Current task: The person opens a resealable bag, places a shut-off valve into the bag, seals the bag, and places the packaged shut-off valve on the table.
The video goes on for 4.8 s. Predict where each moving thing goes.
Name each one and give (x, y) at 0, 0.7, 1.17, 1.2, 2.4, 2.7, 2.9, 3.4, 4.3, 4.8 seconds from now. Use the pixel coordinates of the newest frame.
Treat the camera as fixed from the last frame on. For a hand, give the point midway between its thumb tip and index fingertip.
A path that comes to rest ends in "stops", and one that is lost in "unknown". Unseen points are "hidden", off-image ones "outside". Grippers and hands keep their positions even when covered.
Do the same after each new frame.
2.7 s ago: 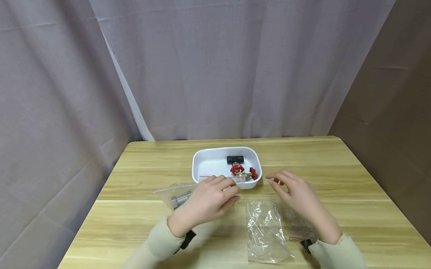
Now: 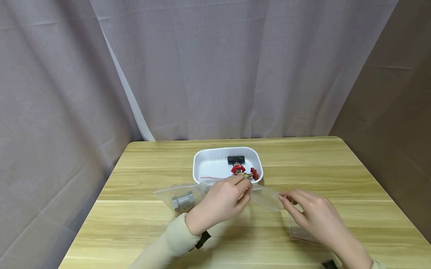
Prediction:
clear resealable bag: (264, 200) (263, 198) (265, 200) (265, 200) (269, 195) (269, 198) (267, 199) (263, 201) (260, 208) (261, 208)
left hand: (256, 190) (266, 204) (265, 206) (265, 206) (276, 216) (269, 196) (264, 191) (258, 193) (256, 195) (256, 197)
right hand: (287, 198) (279, 192) (276, 191) (276, 191) (287, 180) (283, 182) (282, 183) (277, 186) (275, 167) (256, 154)

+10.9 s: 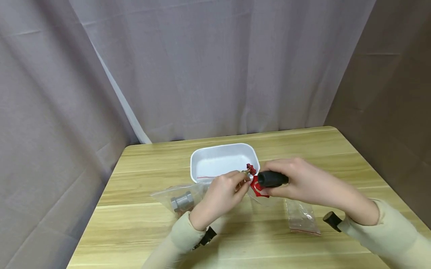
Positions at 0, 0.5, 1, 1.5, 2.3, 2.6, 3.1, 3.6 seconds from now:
clear resealable bag: (258, 196) (259, 193) (259, 195) (261, 197) (262, 205) (260, 202) (260, 195) (265, 189)
black valve with red handwheel: (267, 182) (268, 187) (269, 192) (270, 194) (260, 207) (257, 205) (257, 199) (264, 192)
left hand: (256, 182) (257, 181) (258, 181) (262, 183) (264, 185) (264, 181) (260, 176) (258, 175)
right hand: (269, 186) (268, 190) (271, 197) (269, 195) (274, 190) (275, 190) (281, 186) (285, 172)

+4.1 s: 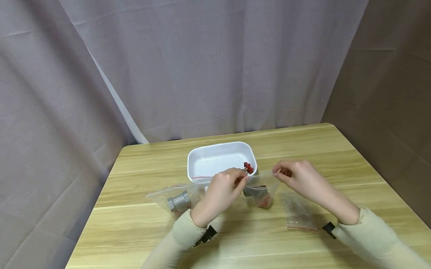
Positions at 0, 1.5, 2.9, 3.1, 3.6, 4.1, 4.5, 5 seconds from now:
left hand: (254, 177) (255, 188) stops
right hand: (281, 174) (280, 179) (291, 191) (290, 192) (290, 190) (292, 188) (292, 190) (291, 194)

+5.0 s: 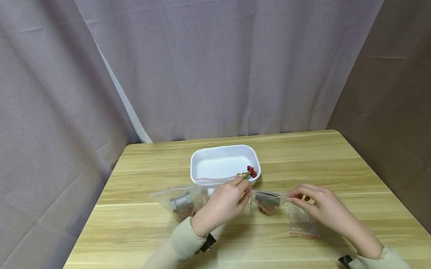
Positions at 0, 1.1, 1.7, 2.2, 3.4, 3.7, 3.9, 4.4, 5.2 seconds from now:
left hand: (257, 192) (259, 193) (260, 195) (263, 198) (263, 203) (262, 203) (262, 202) (260, 201) (256, 199)
right hand: (295, 199) (295, 200) (281, 199) (267, 202) (266, 206) (268, 204) (268, 204) (272, 200) (284, 198)

